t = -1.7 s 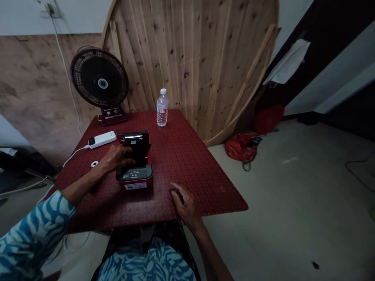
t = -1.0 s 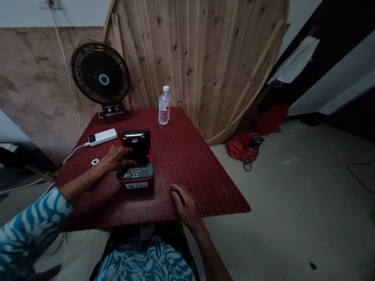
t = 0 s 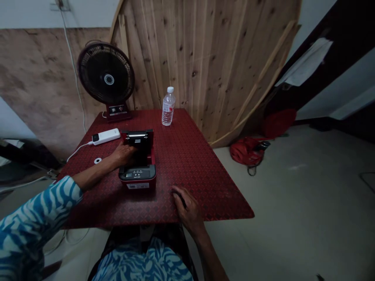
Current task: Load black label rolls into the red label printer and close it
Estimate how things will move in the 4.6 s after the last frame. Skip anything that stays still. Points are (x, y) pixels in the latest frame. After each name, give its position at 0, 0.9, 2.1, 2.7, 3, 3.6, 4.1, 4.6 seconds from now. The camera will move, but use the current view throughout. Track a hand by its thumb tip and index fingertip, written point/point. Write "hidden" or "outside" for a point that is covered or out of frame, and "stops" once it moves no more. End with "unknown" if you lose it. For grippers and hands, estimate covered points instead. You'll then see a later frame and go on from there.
left hand: (137, 161)/(139, 156) (134, 155)/(136, 154) (128, 186)/(134, 183) (121, 174)/(126, 166) (121, 168)/(122, 157) unknown
right hand: (176, 194)/(169, 188) (175, 195)/(169, 188) (153, 156)/(150, 160) (157, 166)/(149, 165) (164, 166)/(159, 157) (161, 170)/(158, 160) (145, 159)/(140, 159) (140, 164)/(136, 164)

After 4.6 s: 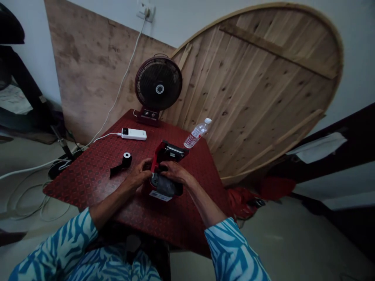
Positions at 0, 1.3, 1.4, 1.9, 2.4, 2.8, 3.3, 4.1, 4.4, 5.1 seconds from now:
black label roll: (165, 169) (198, 194) (197, 194) (198, 194) (200, 193) stops
black label roll: (127, 160) (127, 159) (127, 158) (149, 167) (168, 165) (166, 167) (169, 172) hidden hidden hidden
left hand: (153, 175)/(156, 160) (130, 161)/(130, 155) (130, 160)/(131, 154) (149, 167)/(152, 159) (166, 169)/(170, 167) (165, 171)/(166, 172) (167, 177)/(169, 178) (163, 195)/(167, 192) (157, 167)/(158, 162) (159, 165)/(157, 155)
right hand: (162, 173)/(159, 171) (200, 190)/(199, 183) (201, 190)/(199, 184) (209, 191)/(204, 184) (208, 191)/(202, 183) (208, 191)/(201, 183) (210, 191)/(204, 184) (194, 161)/(183, 164) (183, 173)/(181, 166) (184, 174)/(181, 166)

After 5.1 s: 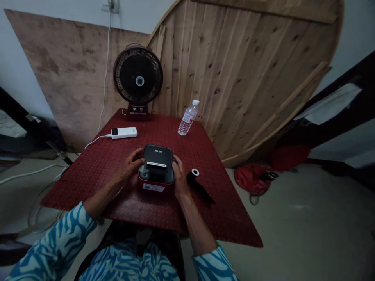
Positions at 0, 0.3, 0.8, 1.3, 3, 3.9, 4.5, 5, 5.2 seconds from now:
red label printer: (156, 169) (156, 168) (156, 168) (157, 168) (164, 165) stops
black label roll: (193, 176) (193, 176) (193, 176) (193, 176) (193, 176) (182, 195) (173, 200) (167, 200) (166, 201)
black label roll: hidden hidden hidden (156, 165) hidden (124, 163) stops
left hand: (146, 159)/(145, 150) (140, 165)/(140, 159) (143, 169)/(145, 155) (142, 167)/(144, 153) unknown
right hand: (174, 163)/(172, 156) (176, 170)/(171, 164) (177, 170)/(170, 165) (176, 170)/(170, 164) (176, 170)/(174, 161) (191, 186)/(184, 176) (184, 193)/(177, 183) (176, 201)/(171, 205) (174, 202)/(170, 205)

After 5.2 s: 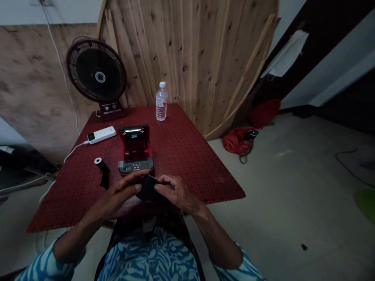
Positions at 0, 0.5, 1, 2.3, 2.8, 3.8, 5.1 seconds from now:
black label roll: (147, 187) (137, 181) (143, 181) (130, 151) (133, 151) (135, 153) hidden
left hand: (143, 187)/(149, 173) (136, 180)/(139, 170) (142, 184)/(138, 172) (135, 154)/(138, 149) (134, 155)/(134, 152) (138, 167)/(139, 166) (118, 160)/(119, 154)
right hand: (156, 186)/(154, 190) (163, 184)/(158, 176) (142, 209)/(140, 194) (173, 182)/(167, 180) (173, 182)/(167, 180) (145, 126)/(142, 125) (165, 158)/(159, 150)

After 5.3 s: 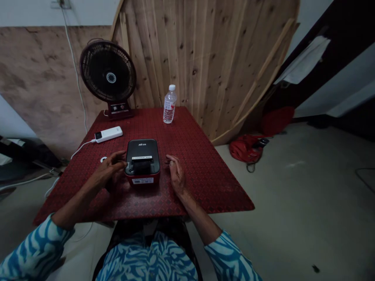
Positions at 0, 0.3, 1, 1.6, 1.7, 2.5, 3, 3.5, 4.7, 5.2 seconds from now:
black label roll: hidden hidden (144, 155) (140, 151) (137, 153) (185, 161) stops
black label roll: (104, 161) (104, 161) (104, 161) (104, 161) (104, 161) (107, 166) (102, 165) (124, 177) (139, 157) (140, 156)
left hand: (128, 163)/(128, 152) (128, 164)/(129, 152) (128, 164)/(130, 154) (130, 166)/(130, 154) (129, 164)/(129, 154) (107, 165)/(105, 158) (101, 168)/(99, 159) (122, 180)/(117, 172) (136, 157)/(144, 151) (138, 156)/(144, 152)
right hand: (172, 163)/(166, 156) (170, 163)/(163, 157) (142, 153)/(139, 156) (139, 156)/(134, 149) (138, 156)/(132, 149) (184, 159)/(185, 151) (182, 160)/(182, 152) (179, 168)/(181, 153) (173, 195)/(165, 189) (173, 194)/(165, 189)

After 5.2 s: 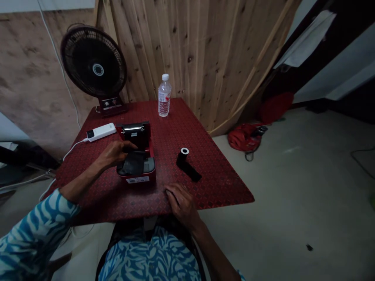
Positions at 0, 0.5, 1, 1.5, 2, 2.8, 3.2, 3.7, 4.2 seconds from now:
black label roll: (133, 155) (134, 150) (137, 163) (131, 159) (131, 159) (131, 159) (131, 159) (131, 159) (133, 151)
left hand: (132, 155)/(138, 151) (134, 156)/(136, 154) (130, 166)/(134, 165) (126, 180)/(135, 178) (117, 179)/(125, 175) (117, 164)/(117, 152) (120, 167)/(124, 150) (120, 168)/(124, 151) (133, 148)/(139, 151)
right hand: (170, 193)/(162, 189) (169, 193)/(161, 188) (169, 193)/(162, 189) (146, 128)/(145, 119) (152, 156)/(145, 156) (159, 164)/(153, 153) (166, 175)/(162, 168) (164, 175)/(159, 169) (161, 176)/(156, 171)

